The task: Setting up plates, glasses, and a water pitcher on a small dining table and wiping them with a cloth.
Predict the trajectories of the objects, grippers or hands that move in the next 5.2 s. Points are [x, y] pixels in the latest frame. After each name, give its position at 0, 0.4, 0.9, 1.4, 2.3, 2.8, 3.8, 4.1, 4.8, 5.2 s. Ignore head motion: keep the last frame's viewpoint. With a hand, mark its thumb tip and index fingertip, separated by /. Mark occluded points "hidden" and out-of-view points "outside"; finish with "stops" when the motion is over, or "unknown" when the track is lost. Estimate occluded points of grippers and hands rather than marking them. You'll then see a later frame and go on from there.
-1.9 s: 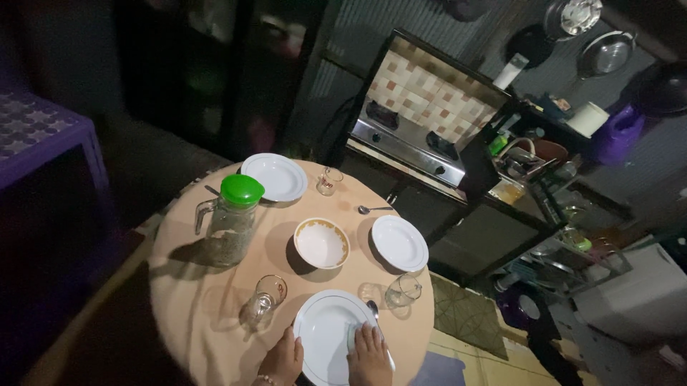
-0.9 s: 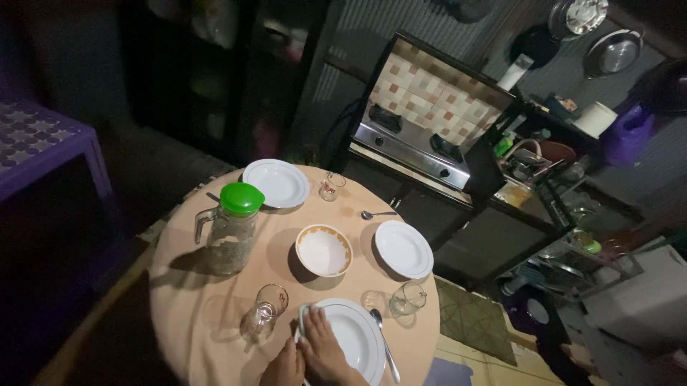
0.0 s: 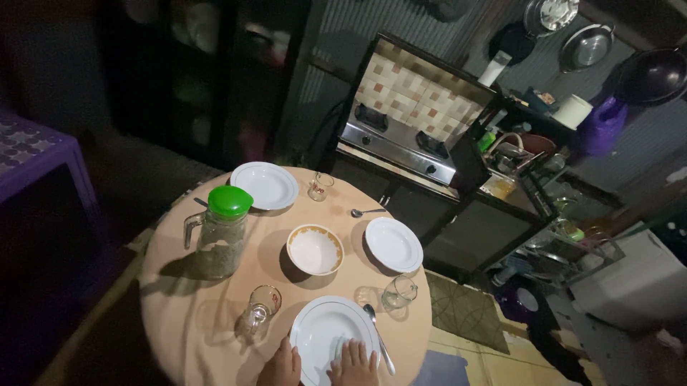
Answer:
light green cloth: [341, 347] [334, 326] [315, 327] [307, 361] [348, 318] [314, 315] [357, 325] [338, 309] [360, 373] [380, 341]
left hand: [298, 349]/[287, 324] [296, 348]/[286, 327] [295, 348]/[285, 323] [296, 349]/[288, 326] [298, 350]/[292, 338] [297, 351]/[292, 338] [300, 356]/[293, 339] [300, 356]/[293, 344] [308, 355]/[294, 339] [301, 358]/[291, 348]
right hand: [333, 365]/[346, 344] [322, 346]/[339, 322] [305, 345]/[321, 322] [313, 368]/[313, 354] [346, 340]/[354, 314] [308, 331]/[321, 304] [351, 340]/[362, 314] [333, 320]/[345, 295] [318, 380]/[305, 352] outside/[343, 377]

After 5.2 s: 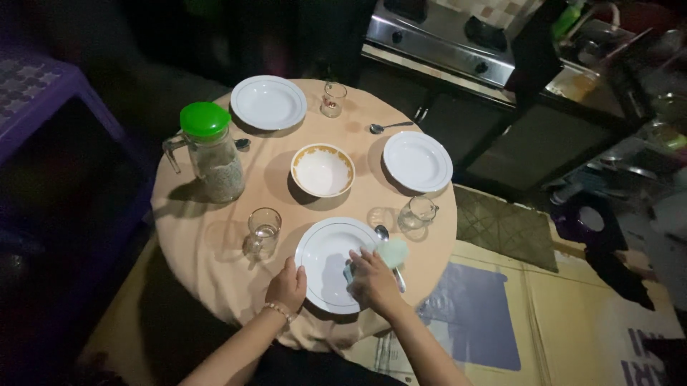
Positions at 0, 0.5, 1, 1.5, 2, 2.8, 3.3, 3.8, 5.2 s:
light green cloth: [384, 256] [388, 243] [356, 221] [324, 252] [364, 239] [321, 260] [369, 242] [337, 222] [352, 231]
left hand: [304, 268]/[296, 260] [302, 272]/[294, 255] [304, 271]/[296, 255] [307, 270]/[299, 256] [308, 272]/[301, 263] [305, 276]/[304, 264] [306, 277]/[302, 267] [304, 276]/[302, 264] [303, 248]/[302, 246]
right hand: [356, 297]/[345, 287] [355, 251]/[380, 236] [328, 249]/[343, 219] [321, 287]/[316, 258] [365, 275]/[360, 246] [329, 287]/[322, 261] [370, 268]/[369, 244] [331, 252]/[335, 224] [350, 263]/[352, 232]

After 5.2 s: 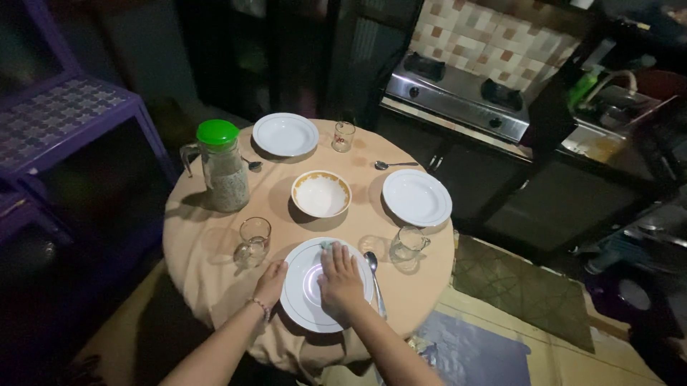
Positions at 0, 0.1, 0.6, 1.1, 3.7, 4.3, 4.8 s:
light green cloth: [327, 247] [320, 248] [322, 301] [379, 297] [354, 269] [386, 231] [394, 278]
right hand: [322, 277]/[328, 249] [314, 277]/[319, 251] [320, 316]/[321, 308] [385, 288]/[389, 287] [347, 302]/[358, 276] [395, 258]/[390, 229] [403, 257]/[395, 251]

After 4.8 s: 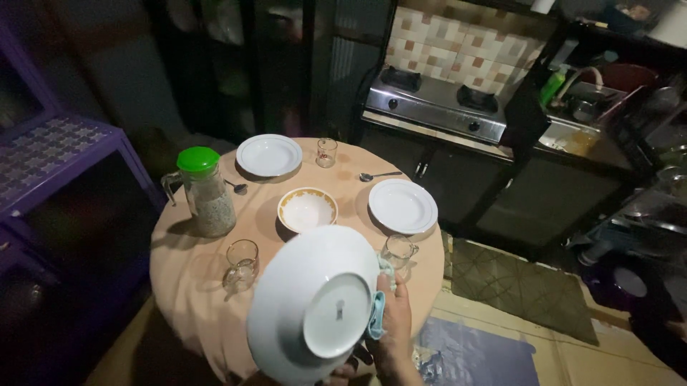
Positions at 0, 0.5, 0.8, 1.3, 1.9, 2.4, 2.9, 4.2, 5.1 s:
white plate with thin rim line: [315, 305] [307, 323] [320, 319] [336, 314] [315, 263] [316, 277] [314, 313] [322, 326] [306, 277]
light green cloth: [380, 295] [374, 302] [387, 290] [371, 255] [293, 301] [377, 255] [342, 254] [349, 254] [345, 288]
right hand: [387, 273]/[380, 267] [374, 282]/[372, 278] [387, 273]/[387, 269] [375, 271]/[371, 249] [306, 332]/[296, 315] [380, 278]/[386, 247] [351, 277]/[352, 247] [356, 279]/[354, 248] [345, 313]/[360, 283]

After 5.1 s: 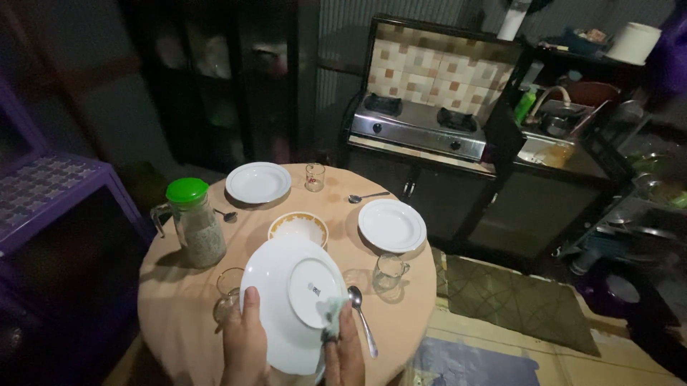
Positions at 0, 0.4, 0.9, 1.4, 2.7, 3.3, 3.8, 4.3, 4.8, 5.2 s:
white plate with thin rim line: [293, 306] [322, 316] [320, 340] [311, 335] [306, 336] [308, 332] [304, 335] [308, 333] [301, 333] [296, 337]
light green cloth: [334, 314] [337, 309] [373, 358] [361, 361] [316, 299] [292, 348] [320, 297] [275, 310] [285, 360] [319, 316]
left hand: [249, 290]/[262, 286] [306, 323]/[308, 314] [322, 383]/[323, 376] [306, 381]/[310, 373] [279, 350]/[259, 319] [274, 340]/[259, 316] [272, 347]/[259, 318] [271, 345]/[259, 319] [273, 344]/[257, 321] [267, 352]/[255, 325]
right hand: [335, 341]/[348, 309] [335, 331]/[343, 300] [375, 312]/[357, 317] [353, 341]/[352, 332] [321, 346]/[321, 302] [302, 378]/[294, 356] [322, 325]/[327, 294] [275, 341]/[280, 306] [295, 382]/[292, 370] [323, 338]/[329, 316]

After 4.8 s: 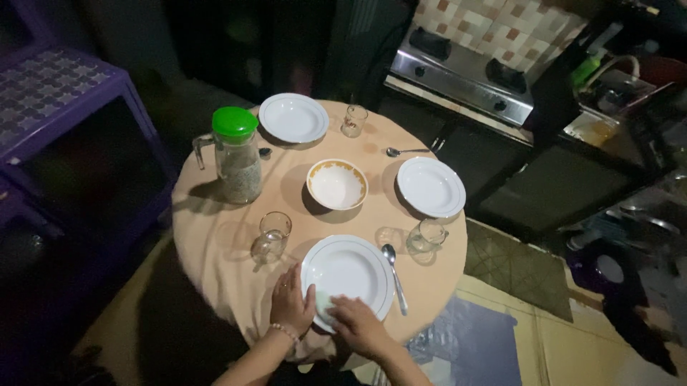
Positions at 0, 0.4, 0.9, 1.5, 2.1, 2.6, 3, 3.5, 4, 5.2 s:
white plate with thin rim line: [347, 284] [338, 286] [340, 282] [340, 287] [357, 293] [366, 292] stops
light green cloth: [323, 303] [356, 266] [313, 274] [354, 283] [331, 293] [357, 305] [401, 248] [407, 292] [410, 258] [397, 236]
metal spoon: [395, 277] [395, 277] [395, 277] [395, 277] [395, 277] [395, 277] [395, 277] [403, 291] [413, 293] [397, 266]
left hand: [313, 287]/[298, 263] [306, 293]/[294, 266] [304, 291]/[294, 264] [305, 294]/[295, 265] [308, 292]/[299, 266] [310, 294]/[303, 267] [309, 293]/[302, 266] [317, 294]/[295, 270] [372, 289]/[361, 263] [396, 285]/[390, 285]
right hand: [333, 325]/[328, 312] [360, 288]/[365, 267] [315, 296]/[324, 267] [358, 305]/[362, 283] [343, 316]/[338, 285] [371, 322]/[363, 306] [406, 263]/[405, 253] [387, 265]/[386, 245] [413, 243]/[412, 229] [401, 211]/[401, 225]

